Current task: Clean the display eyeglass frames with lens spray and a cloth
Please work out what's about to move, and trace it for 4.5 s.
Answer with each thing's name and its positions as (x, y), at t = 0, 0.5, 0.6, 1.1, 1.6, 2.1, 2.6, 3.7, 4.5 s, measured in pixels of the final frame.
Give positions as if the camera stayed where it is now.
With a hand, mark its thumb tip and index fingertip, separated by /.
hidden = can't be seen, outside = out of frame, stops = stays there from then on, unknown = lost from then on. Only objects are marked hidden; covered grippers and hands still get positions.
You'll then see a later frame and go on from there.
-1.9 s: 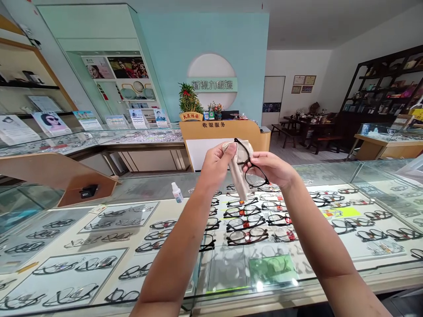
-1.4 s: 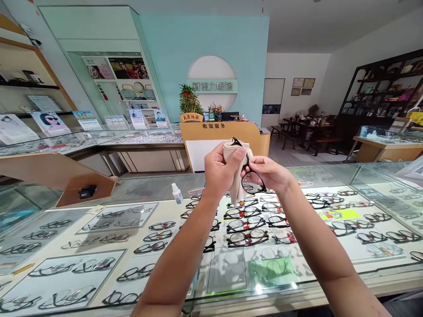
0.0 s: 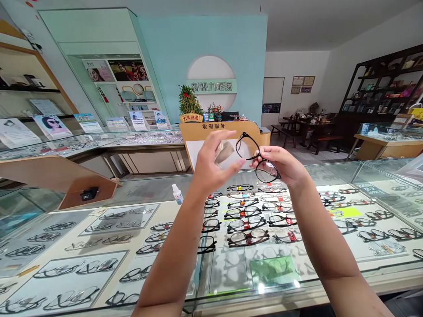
black-framed eyeglasses: (258, 158) (259, 163) (259, 162) (240, 135) (239, 135) (244, 137) (246, 138) (244, 139) (245, 135)
beige cleaning cloth: (223, 152) (230, 151) (224, 152) (197, 148) (200, 149) (208, 151) (211, 153) stops
left hand: (245, 159)/(237, 136) (255, 170)/(245, 139) (253, 168)/(242, 138) (235, 146)/(206, 124) (234, 146)/(207, 132) (238, 149)/(218, 135) (240, 148)/(219, 135) (243, 148)/(219, 131) (236, 145)/(219, 132)
right hand: (259, 153)/(259, 159) (261, 156)/(262, 164) (266, 148)/(265, 152) (287, 138)/(287, 133) (260, 150)/(269, 122) (263, 147)/(269, 129) (262, 149)/(267, 135) (257, 149)/(258, 142) (257, 145)/(271, 122)

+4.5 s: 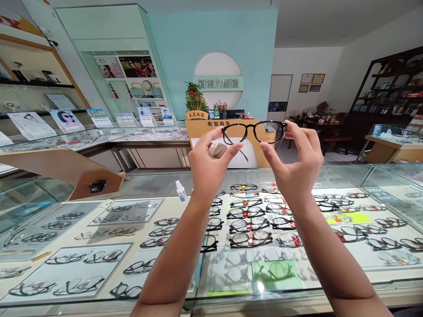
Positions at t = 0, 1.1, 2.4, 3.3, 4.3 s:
beige cleaning cloth: (217, 151) (225, 159) (225, 154) (225, 157) (238, 175)
left hand: (242, 143)/(224, 129) (250, 149)/(224, 125) (249, 145)/(230, 127) (250, 148)/(222, 126) (240, 137)/(234, 137)
right hand: (265, 143)/(281, 119) (290, 129)/(281, 125) (296, 126)/(289, 135) (288, 128)/(280, 128) (283, 135)/(276, 134)

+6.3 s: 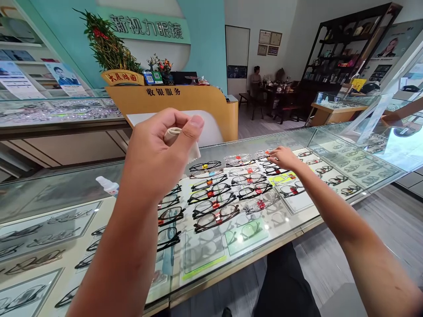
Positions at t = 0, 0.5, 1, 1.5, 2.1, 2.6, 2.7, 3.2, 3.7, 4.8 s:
beige cleaning cloth: (182, 141) (180, 141) (153, 137) (127, 152) (140, 155) (143, 130) (129, 123) (134, 133) hidden hidden
clear-framed eyeglasses: hidden (269, 152) (232, 125) (171, 133) (171, 123) (179, 119) (184, 121) (195, 90) (210, 138) (228, 148)
small white spray bottle: (108, 186) (108, 186) (108, 186) (108, 186) (108, 186) (108, 186) (108, 186) (108, 186) (108, 186) (114, 193)
left hand: (202, 120)/(196, 137) (208, 121)/(198, 139) (178, 117)/(172, 133) (163, 125)/(171, 132) (177, 126)/(172, 122) (177, 116)/(175, 114) (148, 110)/(155, 105) (154, 120)/(162, 103) (204, 168)/(202, 161) (132, 185)/(118, 188)
right hand: (268, 157)/(269, 160) (265, 152)/(268, 149) (237, 127)/(235, 127) (185, 134)/(167, 135) (189, 128)/(163, 131) (179, 126)/(193, 132) (182, 127)/(195, 133) (200, 99)/(210, 110) (217, 136)/(214, 141) (234, 152)/(233, 151)

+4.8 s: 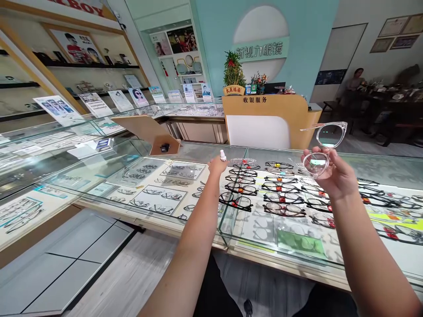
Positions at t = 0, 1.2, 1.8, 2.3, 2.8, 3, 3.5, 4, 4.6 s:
beige cleaning cloth: hidden hidden hidden hidden hidden hidden hidden (256, 162) (275, 171)
clear-framed eyeglasses: (323, 149) (287, 161) (288, 160) (296, 155) (307, 153) (305, 154) (307, 153) (305, 151) (293, 155)
small white spray bottle: (223, 159) (258, 164) (266, 168) (257, 154) (229, 154) (222, 154) (224, 158) (227, 156) (227, 156)
left hand: (231, 158)/(224, 157) (255, 145)/(260, 167) (269, 156)/(265, 172) (263, 152)/(258, 159) unknown
right hand: (329, 152)/(326, 153) (286, 163)/(287, 167) (288, 161)/(288, 166) (300, 154)/(296, 157) (311, 148)/(309, 152) (311, 148)/(309, 153) (313, 149)/(308, 151) (312, 151)/(305, 153) (293, 159)/(293, 163)

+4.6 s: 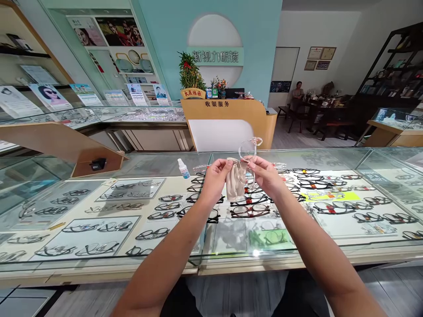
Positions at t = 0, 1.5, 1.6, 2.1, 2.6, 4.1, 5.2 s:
beige cleaning cloth: (235, 177) (248, 167) (251, 147) (253, 138) (248, 129) (250, 142) (230, 136)
clear-framed eyeglasses: (249, 158) (252, 137) (257, 113) (261, 103) (256, 104) (256, 108) (250, 123)
left hand: (235, 161)/(231, 165) (261, 159)/(257, 152) (267, 139)/(261, 133) (266, 128)/(259, 122) (266, 118)/(257, 116) (253, 113)/(255, 123) (218, 101)/(230, 117)
right hand: (249, 163)/(251, 167) (256, 133)/(252, 139) (261, 113)/(257, 119) (267, 102)/(264, 110) (263, 103)/(257, 110) (259, 106)/(255, 116) (255, 120)/(256, 129)

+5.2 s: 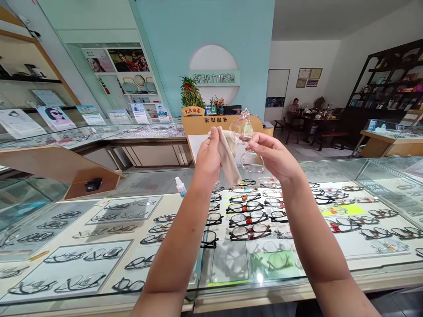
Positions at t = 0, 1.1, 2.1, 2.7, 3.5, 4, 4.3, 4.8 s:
clear-framed eyeglasses: (247, 144) (243, 151) (245, 149) (243, 152) (245, 154) (243, 156) (246, 151) (241, 154)
right hand: (250, 143)/(252, 151) (236, 153)/(243, 159) (246, 143)/(244, 152) (245, 148)/(241, 157) (246, 150)/(243, 160) (242, 151)/(240, 161) (246, 144)/(243, 156) (237, 152)/(235, 161)

